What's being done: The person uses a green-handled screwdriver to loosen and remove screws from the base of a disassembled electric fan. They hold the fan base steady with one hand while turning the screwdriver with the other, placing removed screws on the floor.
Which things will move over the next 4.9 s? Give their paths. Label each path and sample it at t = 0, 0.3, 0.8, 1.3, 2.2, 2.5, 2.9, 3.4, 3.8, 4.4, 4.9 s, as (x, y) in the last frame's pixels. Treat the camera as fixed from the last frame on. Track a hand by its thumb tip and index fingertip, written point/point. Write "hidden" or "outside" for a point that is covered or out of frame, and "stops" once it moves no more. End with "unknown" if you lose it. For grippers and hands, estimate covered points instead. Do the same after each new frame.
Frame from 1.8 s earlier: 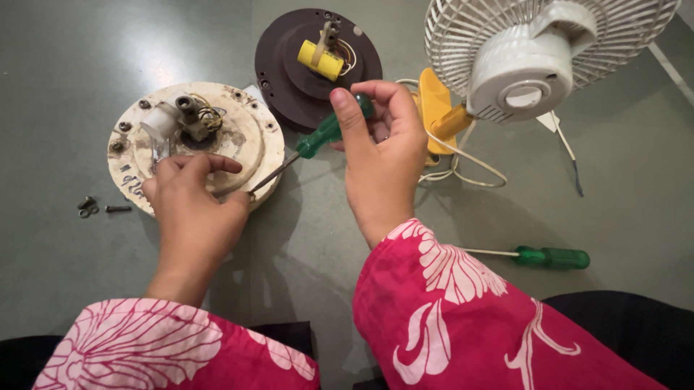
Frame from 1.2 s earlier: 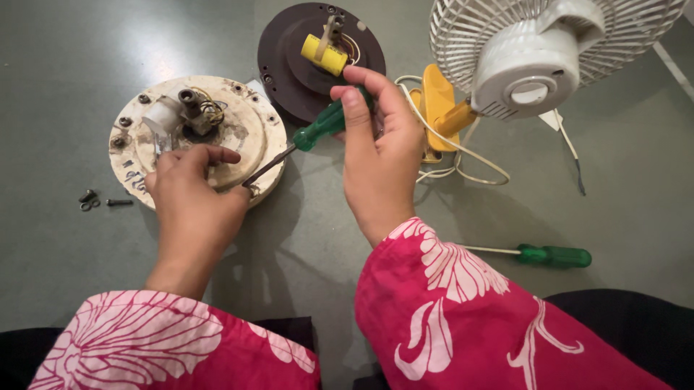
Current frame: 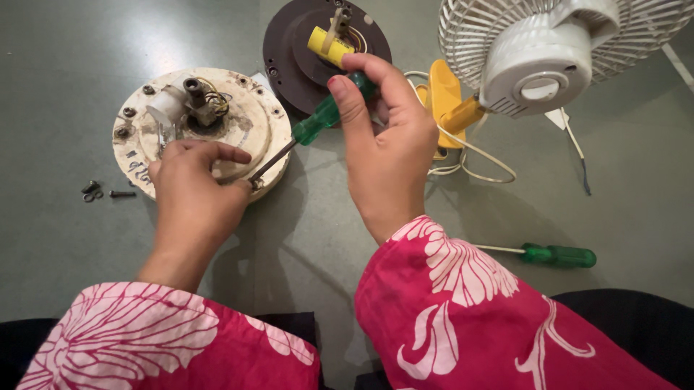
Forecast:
green-handled screwdriver with dark shaft: (312, 126) (304, 124) (293, 127) (296, 114) (295, 118) (286, 121) (295, 117) (284, 122) (289, 128) (279, 139) (305, 121)
left hand: (238, 186)/(242, 162) (250, 189)/(252, 171) (252, 189)/(255, 172) (255, 185)/(253, 170) (257, 184)/(255, 175) (256, 185)/(256, 174) (254, 189)/(255, 176) (255, 195)/(252, 177) (260, 191)/(254, 175) (263, 183)/(252, 169) (258, 182)/(253, 168)
right hand: (335, 84)/(347, 62) (320, 83)/(331, 60) (300, 88)/(307, 61) (280, 126)/(305, 48) (272, 127)/(298, 42) (263, 128)/(294, 55) (266, 123)/(308, 52) (264, 133)/(285, 70) (261, 129)/(298, 90) (255, 136)/(287, 93) (281, 113)/(321, 70)

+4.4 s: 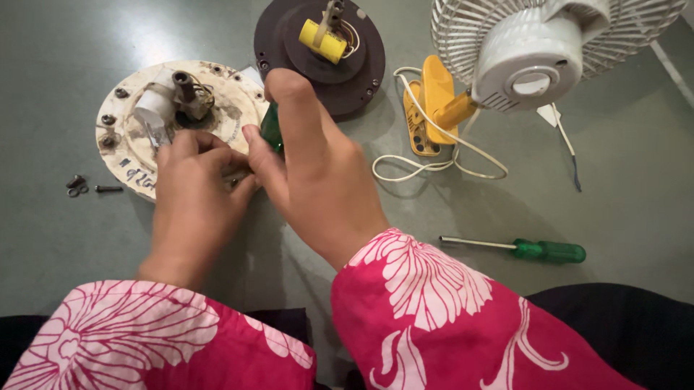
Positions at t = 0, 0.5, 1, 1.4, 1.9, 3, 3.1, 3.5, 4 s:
green-handled screwdriver with dark shaft: (271, 134) (298, 116) (303, 113) (303, 117) (306, 116) stops
left hand: (256, 179)/(245, 164) (251, 178)/(246, 163) (245, 176)/(244, 165) (243, 176)/(243, 165) (246, 177)/(243, 164) (243, 177)/(228, 174) (244, 176)/(225, 170) (240, 176)/(171, 143) (239, 173)/(155, 136)
right hand: (247, 131)/(279, 86) (274, 108)/(314, 63) (284, 107)/(320, 69) (284, 111)/(319, 78) (284, 106)/(323, 68) (293, 102)/(334, 71) (293, 102)/(334, 68) (297, 101)/(337, 64) (294, 104)/(331, 66)

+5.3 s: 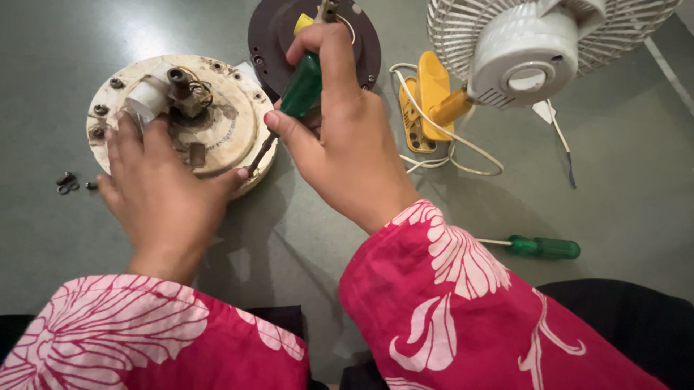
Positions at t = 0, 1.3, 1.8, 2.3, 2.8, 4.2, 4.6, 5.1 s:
green-handled screwdriver with dark shaft: (292, 108) (261, 120) (275, 117) (272, 122) (296, 113) (273, 122) (258, 121) (289, 112)
left hand: (243, 175)/(158, 123) (241, 173)/(171, 124) (239, 177)/(168, 128) (242, 178)/(172, 125) (241, 176)/(165, 127) (237, 178)/(171, 126) stops
right hand: (269, 115)/(306, 51) (244, 131)/(257, 72) (252, 125)/(282, 71) (247, 130)/(274, 71) (267, 111)/(318, 73) (247, 124)/(288, 75) (240, 132)/(262, 75) (265, 113)/(306, 63)

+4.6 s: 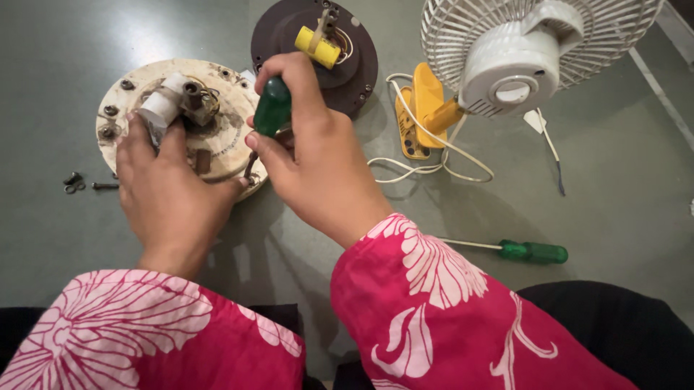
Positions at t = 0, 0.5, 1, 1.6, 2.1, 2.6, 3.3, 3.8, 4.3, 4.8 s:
green-handled screwdriver with dark shaft: (266, 126) (295, 117) (272, 122) (265, 125) (262, 130) (263, 138) (272, 134) (283, 149) (265, 145) (264, 123)
round cream fan motor base: (184, 130) (193, 133) (187, 130) (188, 131) (191, 136) (200, 137) (201, 135) (204, 136) (209, 135) (208, 130)
left hand: (240, 182)/(180, 129) (248, 179)/(180, 128) (245, 182)/(181, 130) (239, 189)/(186, 128) (239, 191)/(189, 130) (242, 196)/(196, 130) (247, 193)/(196, 127) (245, 195)/(198, 132) (237, 190)/(199, 130) (244, 184)/(203, 137)
right hand: (248, 135)/(270, 83) (272, 118)/(311, 71) (247, 125)/(288, 71) (244, 132)/(272, 75) (244, 143)/(258, 86) (251, 159)/(257, 104) (308, 53)/(266, 106) (310, 76)/(294, 116) (274, 55)/(268, 102) (249, 48)/(264, 56)

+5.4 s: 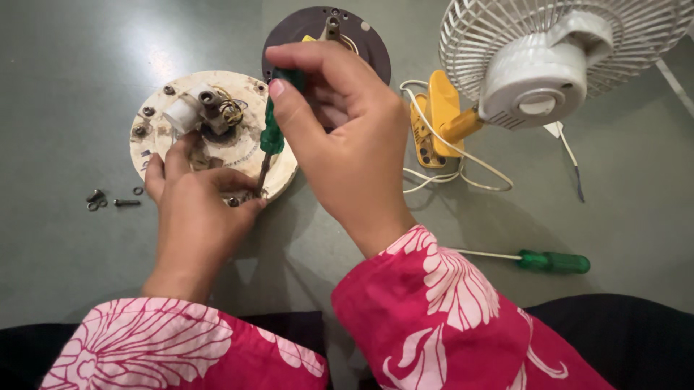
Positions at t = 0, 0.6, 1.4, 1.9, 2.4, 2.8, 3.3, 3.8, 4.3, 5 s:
green-handled screwdriver with dark shaft: (272, 134) (275, 132) (268, 153) (279, 167) (256, 161) (269, 133) (269, 138) (251, 145) (271, 151) (277, 149)
right hand: (277, 87)/(277, 64) (287, 95)/(282, 69) (278, 74)/(259, 115) (285, 91)/(293, 142) (238, 84)/(274, 105) (225, 127)/(278, 101) (254, 114)/(275, 91) (250, 125)/(233, 90) (264, 135)/(269, 94) (269, 124)/(274, 88)

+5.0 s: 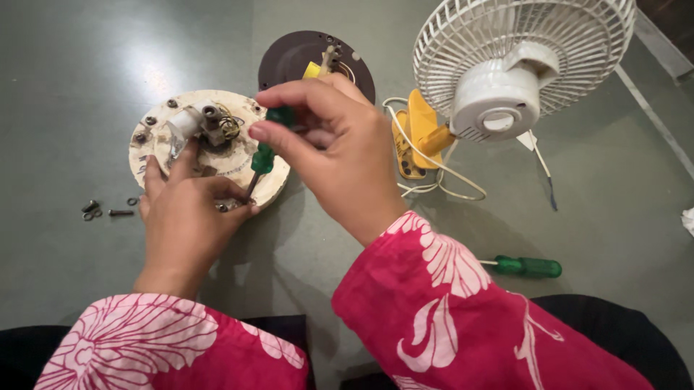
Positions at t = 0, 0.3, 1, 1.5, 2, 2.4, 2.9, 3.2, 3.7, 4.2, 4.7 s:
green-handled screwdriver with dark shaft: (265, 155) (263, 150) (256, 150) (255, 149) (256, 152) (234, 189) (288, 249) (290, 221) (296, 148) (284, 152) (282, 153)
left hand: (255, 215)/(244, 196) (256, 215)/(243, 195) (253, 216)/(242, 195) (255, 214)/(242, 194) (254, 213)/(244, 195) (256, 211)/(232, 183) (246, 209)/(242, 193) stops
right hand: (257, 131)/(261, 98) (273, 121)/(263, 88) (263, 124)/(246, 82) (256, 127)/(252, 75) (248, 131)/(261, 73) (271, 162)/(238, 156) (282, 191)/(252, 183) (290, 225)/(255, 217) (295, 106)/(302, 118) (260, 125)/(289, 128) (256, 119)/(288, 129)

